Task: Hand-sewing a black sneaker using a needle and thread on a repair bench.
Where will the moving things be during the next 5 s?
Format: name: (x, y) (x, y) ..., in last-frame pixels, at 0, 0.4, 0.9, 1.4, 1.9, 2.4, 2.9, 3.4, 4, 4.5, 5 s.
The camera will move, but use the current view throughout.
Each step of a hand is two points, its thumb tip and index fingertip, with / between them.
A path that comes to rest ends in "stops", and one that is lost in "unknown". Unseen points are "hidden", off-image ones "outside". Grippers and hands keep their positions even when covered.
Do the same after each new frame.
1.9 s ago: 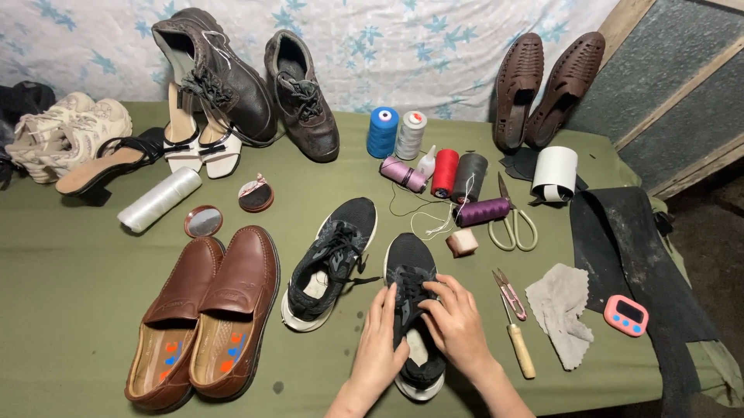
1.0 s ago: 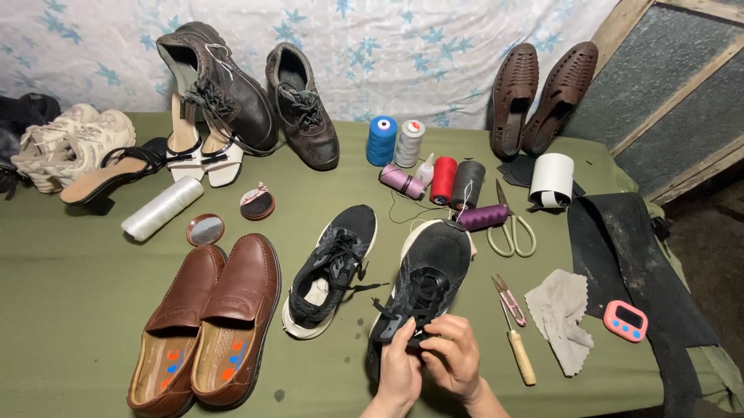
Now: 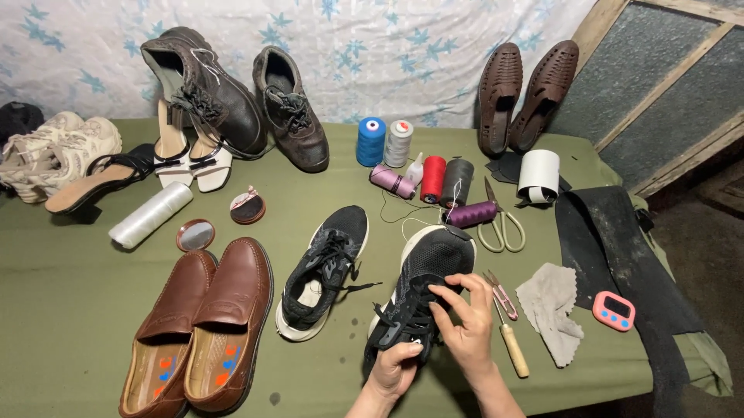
black sneaker with white sole: (420, 300) (415, 301) (420, 300) (415, 297) (416, 300) (418, 301) (418, 299) (417, 292) (411, 290) (410, 284) (401, 283)
left hand: (420, 344)/(415, 299) (411, 345)/(409, 303) (421, 340)/(416, 305) (410, 328)/(405, 300) (407, 333)/(410, 302) (404, 328)/(411, 300) (402, 326)/(412, 299) (399, 322)/(415, 297) (388, 319)/(402, 294) (407, 323)/(407, 324) (412, 321)/(405, 290)
right hand: (434, 302)/(432, 288) (430, 305)/(424, 295) (436, 308)/(432, 290) (434, 303)/(424, 288) (439, 305)/(429, 291) (424, 302)/(423, 293) (430, 295)/(428, 298) (429, 286)/(429, 290) (431, 288)/(421, 281) (427, 291)/(423, 269) (431, 308)/(426, 279)

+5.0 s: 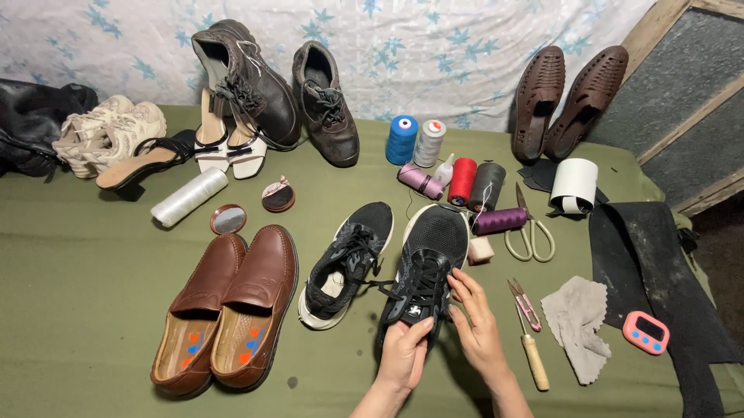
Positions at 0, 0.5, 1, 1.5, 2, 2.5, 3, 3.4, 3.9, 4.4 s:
black sneaker with white sole: (423, 280) (411, 304) (410, 309) (421, 322) (424, 319) (425, 317) (463, 309) (450, 327) (443, 329) (446, 309)
left hand: (432, 318)/(427, 287) (421, 318)/(409, 334) (388, 341)/(374, 314) (434, 379)/(387, 332) (438, 347)/(391, 285) (408, 264)/(427, 269) (386, 278)/(390, 255) (403, 300)/(394, 277) (397, 315)/(386, 296) (397, 312)/(387, 297)
right hand: (453, 307)/(449, 277) (439, 327)/(436, 301) (449, 342)/(447, 319) (451, 368)/(441, 359) (445, 329)/(455, 340) (438, 311)/(424, 302) (448, 337)/(444, 324) (454, 364)/(452, 337) (462, 343)/(465, 319) (479, 318)/(483, 295)

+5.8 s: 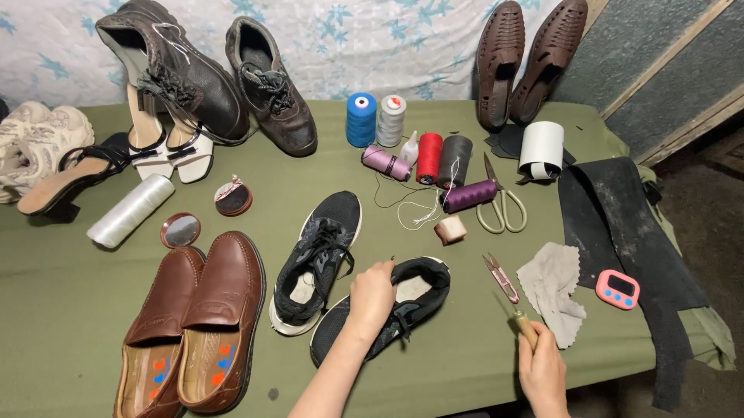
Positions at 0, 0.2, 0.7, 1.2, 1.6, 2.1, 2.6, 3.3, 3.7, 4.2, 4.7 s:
black sneaker with white sole: (389, 309) (390, 310) (386, 309) (387, 311) (386, 309) (387, 308) (385, 312) (386, 315) (387, 312) (401, 321) (400, 324)
wooden-handled sewing awl: (525, 330) (485, 323) (429, 303) (428, 312) (429, 304) (487, 294) (493, 307) (493, 307) (490, 302) (530, 366) (468, 354)
left hand: (387, 286)/(390, 268) (384, 288)/(385, 277) (383, 277)/(384, 269) (394, 282)/(392, 271) (393, 273)/(387, 271) (387, 273)/(386, 266) (385, 275)/(387, 263) (385, 282)/(388, 262) (396, 290)/(386, 264) (409, 318)/(420, 312) (405, 343)/(418, 307)
right hand: (523, 339)/(529, 327) (486, 334)/(486, 310) (432, 311)/(432, 302) (430, 319)/(429, 305) (434, 312)/(430, 296) (456, 296)/(449, 289) (410, 282)/(412, 291) (419, 301)/(410, 283) (484, 302)/(485, 286) (526, 372)/(525, 352) (471, 362)/(467, 340)

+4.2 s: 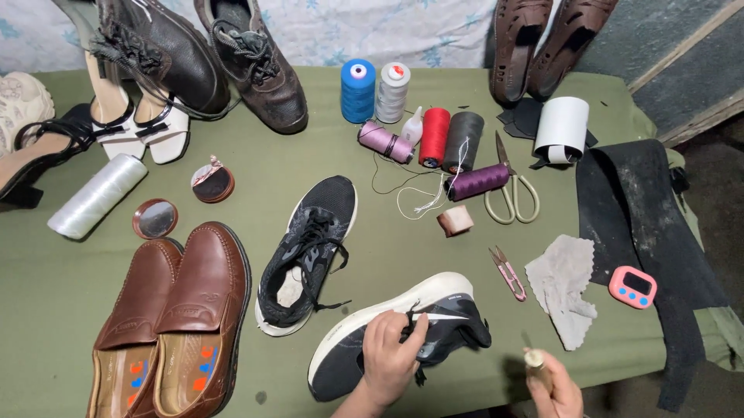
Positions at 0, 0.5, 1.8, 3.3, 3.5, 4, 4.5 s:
black sneaker with white sole: (401, 329) (400, 329) (384, 307) (386, 308) (386, 308) (386, 308) (400, 327)
wooden-handled sewing awl: (536, 366) (472, 356) (438, 302) (435, 299) (434, 298) (436, 298) (456, 341)
left hand: (410, 324)/(422, 319) (405, 349)/(420, 313) (388, 271)/(387, 258) (392, 271)/(387, 261) (392, 273)/(387, 265) (390, 282)/(388, 266) (409, 324)/(422, 314)
right hand: (532, 375)/(532, 354) (476, 369)/(472, 345) (443, 314)/(450, 305) (438, 311)/(440, 290) (437, 309)/(440, 291) (438, 311)/(441, 292) (454, 349)/(459, 329)

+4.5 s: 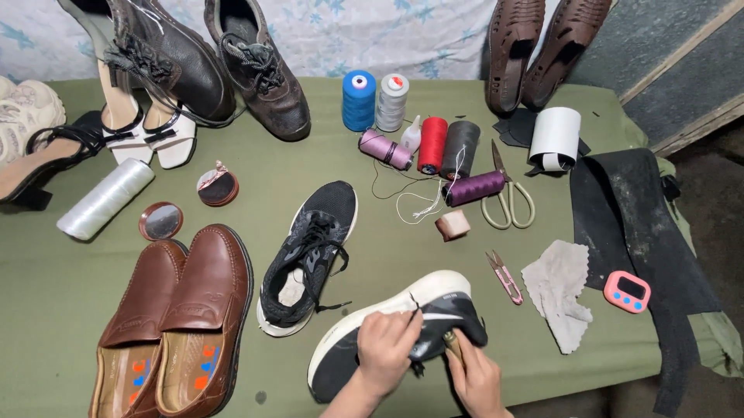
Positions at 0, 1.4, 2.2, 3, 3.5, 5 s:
black sneaker with white sole: (398, 327) (394, 327) (381, 309) (381, 308) (381, 308) (391, 324)
wooden-handled sewing awl: (453, 345) (451, 352) (427, 294) (425, 292) (421, 291) (451, 335)
left hand: (406, 324)/(419, 314) (412, 335)/(419, 317) (397, 270)/(387, 264) (394, 266)/(381, 267) (393, 267)/(382, 267) (406, 351)/(414, 314)
right hand: (451, 352)/(456, 332) (445, 359)/(450, 335) (433, 308)/(430, 285) (430, 307)/(425, 281) (437, 309)/(425, 282) (451, 340)/(447, 325)

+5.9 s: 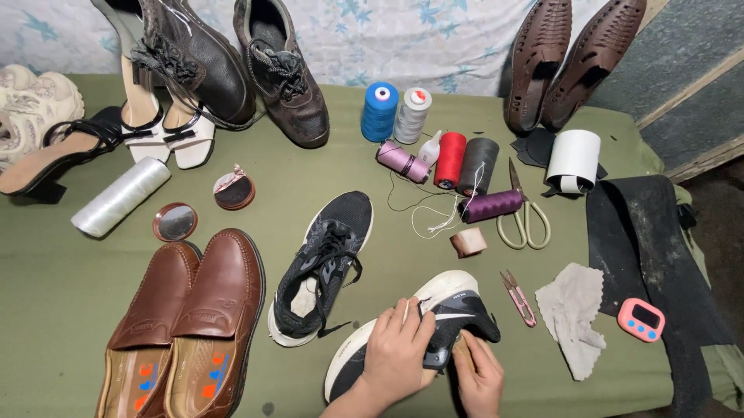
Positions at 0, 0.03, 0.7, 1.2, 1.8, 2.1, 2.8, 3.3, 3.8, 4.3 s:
wooden-handled sewing awl: (460, 344) (460, 341) (451, 319) (445, 315) (451, 323) (457, 330) (458, 342) (464, 351) (460, 343) (451, 320)
left hand: (426, 353)/(428, 314) (427, 351)/(427, 312) (431, 340)/(432, 303) (399, 332)/(411, 317) (394, 327)/(410, 313) (402, 317)/(418, 322) (402, 321)/(417, 321) (419, 314)/(426, 323) (407, 335)/(426, 304) (360, 343)/(360, 322)
right hand: (458, 348)/(460, 333) (458, 347)/(460, 332) (456, 323)/(460, 336) (449, 321)/(462, 337) (450, 327)/(448, 326) (457, 333)/(462, 347) (452, 349)/(462, 352) (458, 356)/(467, 355) (456, 346)/(462, 346) (459, 343)/(467, 322)

